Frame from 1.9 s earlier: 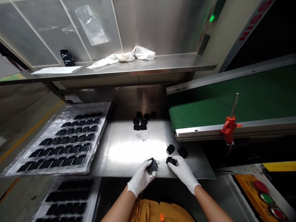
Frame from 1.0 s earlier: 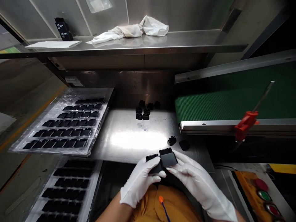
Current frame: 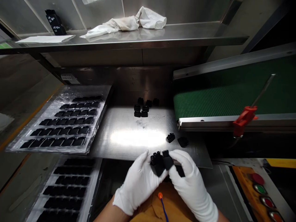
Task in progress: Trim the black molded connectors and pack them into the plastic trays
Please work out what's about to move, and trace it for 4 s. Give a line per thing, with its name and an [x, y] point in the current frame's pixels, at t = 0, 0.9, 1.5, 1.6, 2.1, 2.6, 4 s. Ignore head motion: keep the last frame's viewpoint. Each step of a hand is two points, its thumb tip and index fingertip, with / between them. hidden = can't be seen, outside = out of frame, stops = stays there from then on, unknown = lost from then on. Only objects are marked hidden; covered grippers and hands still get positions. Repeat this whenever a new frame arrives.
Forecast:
black molded connector: [157, 163] [157, 173] [157, 171] [157, 171] [157, 174] [155, 178] [147, 183]
black molded connector: [168, 160] [168, 168] [172, 172] [173, 172] [173, 174] [172, 176] [165, 182]
left hand: [152, 152]/[161, 150] [151, 159]/[162, 168] [155, 163]/[159, 168] [157, 165]/[159, 168] [154, 169]/[161, 169] [158, 182]/[159, 167] [152, 180]/[154, 171]
right hand: [171, 164]/[169, 154] [163, 172]/[163, 162] [166, 173]/[170, 166] [167, 174]/[171, 166] [168, 176]/[172, 168] [171, 183]/[173, 174] [173, 186]/[173, 186]

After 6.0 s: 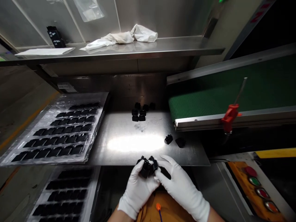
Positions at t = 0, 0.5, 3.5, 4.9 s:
black molded connector: [144, 167] [137, 164] [155, 190] [146, 177]
black molded connector: [153, 165] [146, 162] hidden hidden
orange air blow gun: [230, 117] [223, 116] [183, 181] [176, 188]
left hand: [144, 161]/[146, 161] [138, 157]/[141, 156] [159, 189]/[155, 185] [144, 168]/[145, 170]
right hand: [158, 171]/[153, 163] [209, 121]/[222, 110] [196, 189]/[190, 186] [186, 194]/[182, 189]

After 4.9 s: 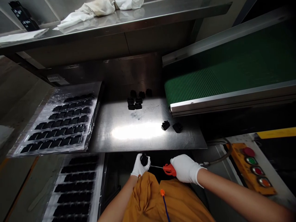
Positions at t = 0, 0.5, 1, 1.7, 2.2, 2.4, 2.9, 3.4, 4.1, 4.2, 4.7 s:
black molded connector: [144, 160] hidden hidden [152, 166] [153, 169] [152, 165] [148, 158] [148, 157] [146, 162] [146, 161] [147, 156]
orange air blow gun: [171, 170] [170, 169] [170, 166] [176, 165] [178, 165] [178, 167] [175, 168] [174, 163] [173, 170] [173, 169] [175, 166]
left hand: [142, 153]/[143, 155] [152, 160]/[151, 163] [152, 169]/[151, 167] [154, 171]/[153, 168] [155, 172]/[155, 168] [158, 172]/[155, 166] [153, 160]/[153, 162] [153, 158]/[154, 161] [148, 153]/[148, 156] [147, 153]/[148, 156] [152, 154]/[151, 156]
right hand: [179, 174]/[176, 170] [180, 175]/[176, 170] [181, 172]/[178, 168] [187, 172]/[183, 168] [190, 172]/[185, 168] [190, 174]/[185, 169] [187, 175]/[182, 171] [185, 169]/[182, 165] [182, 174]/[179, 170] [182, 172]/[180, 168] [187, 173]/[184, 170]

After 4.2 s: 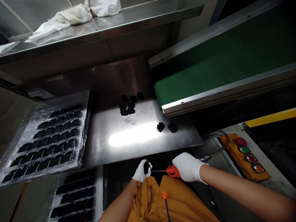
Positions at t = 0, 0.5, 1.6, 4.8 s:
black molded connector: [147, 167] [147, 162] [151, 167] [140, 145]
orange air blow gun: [173, 171] [175, 169] [179, 170] [216, 95]
left hand: [146, 159]/[147, 161] [151, 159]/[151, 161] [155, 171]/[153, 169] [151, 140]/[157, 141]
right hand: [183, 173]/[180, 170] [188, 174]/[185, 171] [190, 175]/[186, 171] [160, 149]/[159, 145]

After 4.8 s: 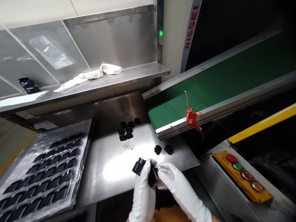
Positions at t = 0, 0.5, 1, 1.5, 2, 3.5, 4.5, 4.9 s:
black molded connector: [139, 166] [130, 171] [129, 174] [128, 181] [134, 191] [95, 165] [100, 163] [98, 165]
black molded connector: [153, 175] [154, 179] [152, 177] [153, 173] [156, 178] [111, 162] [116, 154] [116, 158]
left hand: [148, 161]/[153, 162] [137, 168]/[140, 164] [134, 171]/[136, 165] [136, 179]/[137, 171] [133, 189]/[133, 174] [93, 159]/[101, 161] [107, 161]/[104, 154] [106, 164]/[101, 152]
right hand: [157, 170]/[156, 167] [156, 169]/[150, 170] [145, 176]/[146, 171] [152, 168]/[147, 165] [154, 178]/[151, 171] [114, 153]/[109, 157] [110, 161]/[115, 151] [112, 163]/[115, 152]

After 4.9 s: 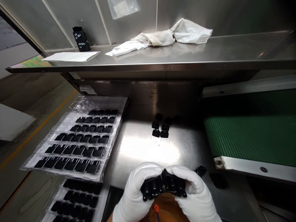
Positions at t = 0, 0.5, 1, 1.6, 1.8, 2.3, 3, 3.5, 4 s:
black molded connector: [152, 187] [153, 195] [147, 174] [151, 178] [147, 181] [145, 190] [138, 195] [145, 194] [152, 202]
black molded connector: [174, 184] [175, 195] [171, 170] [171, 168] [171, 171] [167, 189] [172, 194] [172, 196] [172, 198]
left hand: [158, 185]/[163, 175] [158, 186]/[164, 179] [154, 173]/[157, 165] [144, 168]/[156, 167] [146, 173]/[152, 170] [154, 185]/[152, 181] [139, 181]/[141, 183] [150, 186]/[148, 183] [151, 189]/[153, 191]
right hand: [167, 189]/[173, 173] [173, 200]/[175, 184] [170, 176]/[167, 164] [175, 168]/[164, 163] [174, 170]/[164, 166] [164, 189]/[164, 186] [167, 180]/[165, 186] unknown

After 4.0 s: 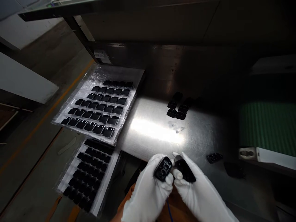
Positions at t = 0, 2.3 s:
black molded connector: [185, 171] [198, 165]
left hand: [163, 158]/[166, 160] [166, 153]/[173, 156]
right hand: [181, 155]/[172, 156] [194, 155]/[183, 154]

